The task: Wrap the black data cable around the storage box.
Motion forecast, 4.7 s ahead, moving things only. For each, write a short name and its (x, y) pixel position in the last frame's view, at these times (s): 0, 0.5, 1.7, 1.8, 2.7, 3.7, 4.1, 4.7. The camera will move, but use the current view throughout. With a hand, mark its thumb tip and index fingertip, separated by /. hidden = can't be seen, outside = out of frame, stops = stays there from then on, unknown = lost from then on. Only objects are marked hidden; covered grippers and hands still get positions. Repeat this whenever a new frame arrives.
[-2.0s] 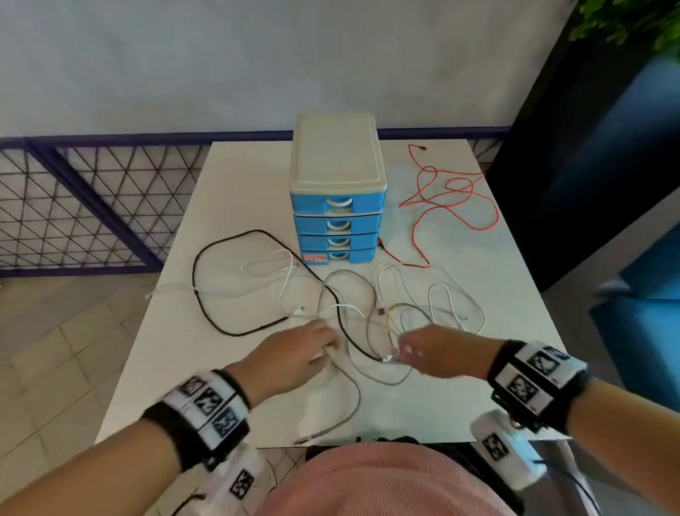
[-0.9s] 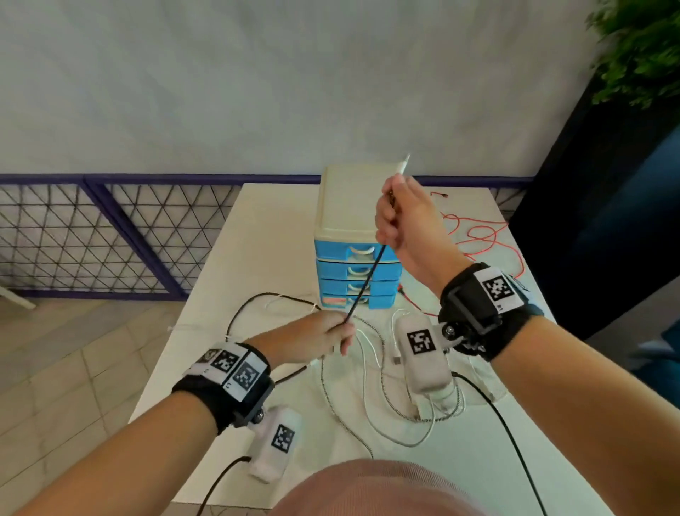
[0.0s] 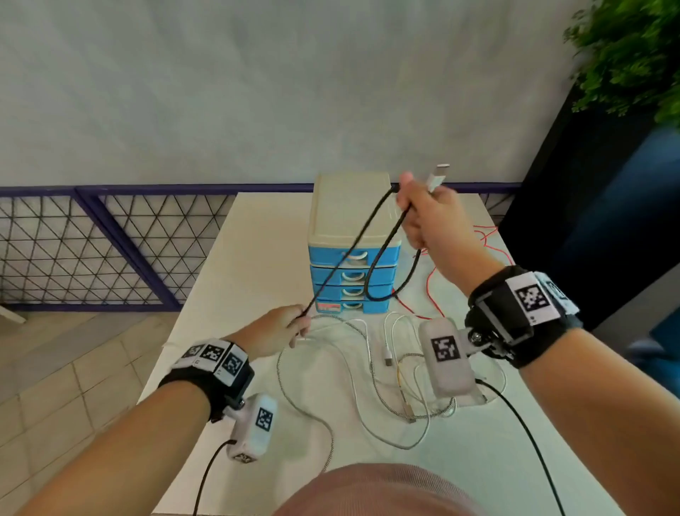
black data cable: (356, 243) (371, 228) (276, 331) (275, 329) (327, 307) (330, 346) (336, 297) (293, 262)
white data cable: (283, 323) (283, 323) (283, 323) (283, 323) (339, 277) (344, 319) (337, 328) (330, 325)
left hand: (307, 316)/(305, 332) (314, 319)/(316, 339) (234, 375)/(235, 361) (231, 372)/(233, 364) (293, 278)/(284, 303) (368, 225)/(375, 232) (336, 312)/(328, 328) (364, 262)/(369, 272)
right hand: (404, 174)/(408, 205) (461, 148)/(446, 183) (381, 255)/(368, 275) (381, 256)/(367, 276) (410, 238)/(395, 260) (377, 197)/(364, 210) (483, 149)/(472, 158) (351, 256)/(378, 273)

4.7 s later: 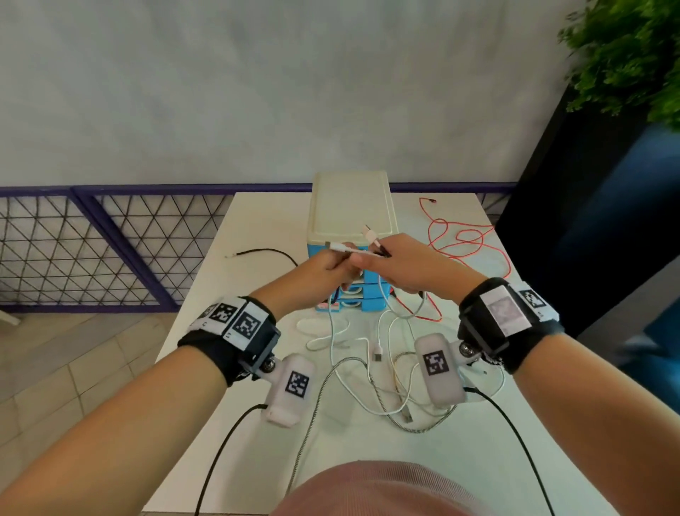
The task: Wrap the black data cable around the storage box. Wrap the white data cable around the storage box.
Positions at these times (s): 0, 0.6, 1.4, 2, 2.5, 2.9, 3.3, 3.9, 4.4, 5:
black data cable: (292, 260) (405, 181) (346, 173) (333, 229) (289, 289) (258, 290) (318, 302) (310, 300) (308, 305) (323, 315)
white data cable: (330, 319) (371, 221) (338, 182) (315, 215) (304, 221) (300, 226) (305, 219) (307, 219) hidden hidden
silver braided data cable: (367, 370) (367, 370) (367, 370) (367, 370) (367, 370) (360, 350) (362, 349) (385, 344) (335, 337) (340, 350)
left hand: (363, 259)/(369, 269) (333, 313)/(337, 334) (312, 184)/(319, 210) (244, 265)/(228, 243) (286, 385)/(286, 385) (349, 298)/(352, 307) (323, 264)/(315, 285) (314, 279)/(307, 279) (365, 244)/(348, 175) (356, 219)/(354, 203)
right hand: (351, 253)/(377, 270) (501, 83)/(492, 123) (413, 214)/(421, 238) (374, 238)/(385, 211) (369, 238)/(366, 246) (347, 258)/(350, 270) (376, 232)/(376, 246) (408, 218)/(391, 226) (360, 229)/(357, 243) (375, 206)/(370, 227)

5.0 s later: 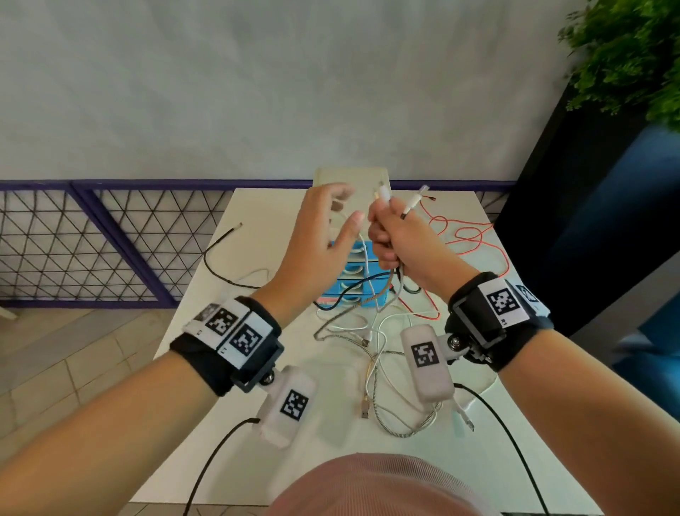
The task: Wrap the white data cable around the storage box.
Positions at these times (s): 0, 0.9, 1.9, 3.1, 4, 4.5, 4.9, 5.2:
black data cable: (324, 307) (314, 293) (317, 306) (324, 304) (249, 288) (319, 298) stops
silver braided data cable: (345, 336) (281, 359) (339, 230) (322, 222) (342, 315) (367, 292) (367, 307) (356, 291)
white data cable: (383, 311) (383, 311) (383, 311) (383, 311) (337, 354) (330, 248) (372, 357) (341, 247)
left hand: (358, 212)/(357, 196) (271, 275)/(259, 291) (325, 243)/(317, 269) (306, 293)/(309, 292) (355, 281)/(349, 270) (297, 252)/(290, 276) (341, 221)/(336, 249) (308, 258)/(286, 287)
right hand: (377, 200)/(372, 221) (410, 211)/(413, 227) (400, 173)/(402, 202) (372, 252)/(370, 235) (349, 251)/(351, 269) (441, 193)/(429, 202) (347, 222)/(351, 241) (446, 159)/(435, 182)

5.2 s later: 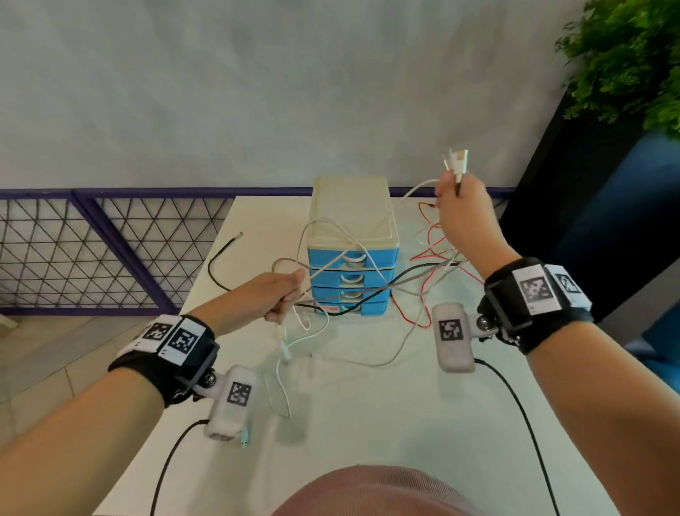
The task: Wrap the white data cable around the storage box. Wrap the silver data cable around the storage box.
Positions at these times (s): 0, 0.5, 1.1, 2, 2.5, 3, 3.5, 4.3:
black data cable: (322, 312) (331, 317) (322, 330) (325, 321) (303, 310) (314, 313) (311, 314) (326, 349)
silver braided data cable: (356, 301) (324, 269) (349, 337) (383, 340) (346, 323) (349, 331) (311, 327) (278, 260)
white data cable: (340, 257) (357, 324) (343, 344) (346, 373) (357, 370) (357, 378) (353, 385) (338, 365)
white data cable: (282, 362) (282, 362) (290, 356) (332, 280) (324, 317) (289, 329) (300, 379) (316, 379)
left hand: (307, 268)/(286, 297) (308, 313)/(306, 317) (327, 306)/(293, 303) (320, 274)/(298, 304) (291, 323)/(271, 339) (283, 286)/(280, 288) (353, 271)/(333, 220) (390, 300)/(374, 316)
right hand: (444, 170)/(434, 192) (406, 194)/(392, 213) (366, 206)/(358, 240) (365, 239)/(382, 271) (432, 216)/(429, 239) (388, 225)/(374, 243) (340, 239)/(346, 271) (377, 204)/(367, 225)

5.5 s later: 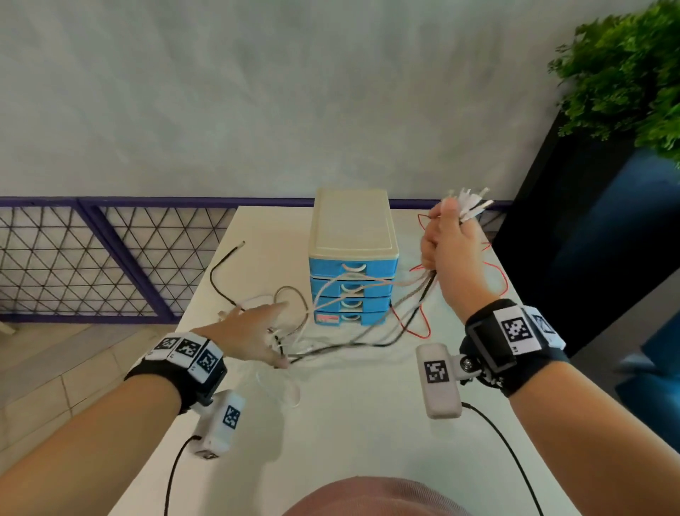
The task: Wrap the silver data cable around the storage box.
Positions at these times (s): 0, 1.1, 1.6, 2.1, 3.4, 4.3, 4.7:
black data cable: (313, 352) (336, 385) (311, 321) (299, 288) (322, 355) (327, 355) (331, 346)
white data cable: (324, 285) hidden (343, 297) (315, 280) hidden hidden hidden
silver braided data cable: (308, 319) (305, 365) (322, 312) (294, 284) (321, 369) (327, 370) (324, 357)
white data cable: hidden hidden (333, 304) (310, 282) hidden hidden hidden
white data cable: (282, 388) (321, 368) (300, 351) (268, 323) hidden hidden hidden
red data cable: (491, 261) (491, 261) (491, 261) (491, 261) (491, 261) (466, 209) (468, 182)
left hand: (293, 364)/(284, 309) (398, 308)/(384, 319) (306, 329)/(298, 337) (245, 289)/(238, 284) (364, 267)/(378, 273) (356, 264)/(369, 273) (360, 244)/(369, 230)
right hand: (453, 200)/(435, 219) (408, 203)/(391, 219) (456, 185)/(436, 202) (453, 180)/(431, 200) (406, 313)/(406, 321) (425, 270)/(417, 275) (366, 239)/(351, 252)

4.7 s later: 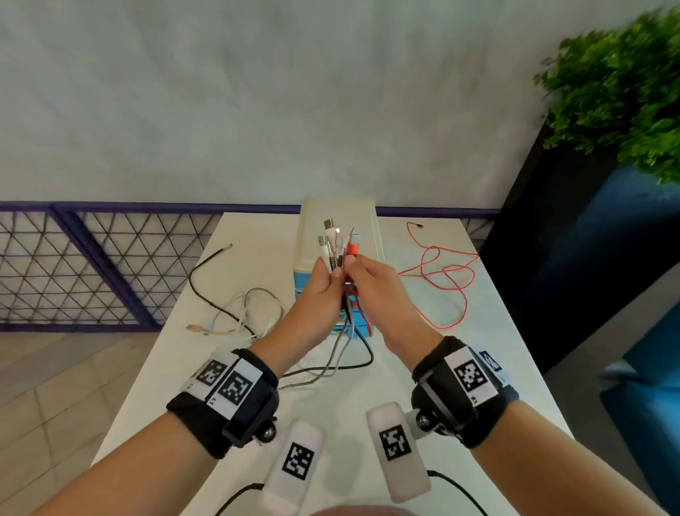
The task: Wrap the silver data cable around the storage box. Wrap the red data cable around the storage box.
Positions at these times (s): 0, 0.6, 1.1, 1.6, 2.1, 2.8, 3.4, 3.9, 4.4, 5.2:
black data cable: (313, 369) (305, 386) (297, 377) (247, 342) (314, 358) (273, 352) (277, 354) (275, 362) (281, 367) (361, 319)
silver braided data cable: (306, 382) (295, 396) (286, 382) (267, 303) (269, 306) (341, 319) (335, 310) (326, 304) (314, 313) (363, 335)
red data cable: (446, 271) hidden hidden hidden hidden hidden (389, 308) (378, 307) (392, 318) (398, 331)
left hand: (344, 262)/(354, 247) (351, 278)/(367, 287) (363, 286)/(362, 312) (372, 306)/(364, 337) (361, 316)/(349, 348) (343, 297)/(323, 316) (352, 325)/(346, 318) (328, 286)/(308, 318) (319, 306)/(311, 337) (351, 314)/(351, 299)
right hand: (351, 256)/(335, 269) (327, 254)/(308, 273) (340, 221)/(331, 250) (370, 204)/(348, 226) (397, 202)/(388, 229) (351, 257)/(352, 276) (328, 288)/(310, 305) (329, 292)/(314, 301) (344, 294)/(344, 311) (351, 258)/(343, 297)

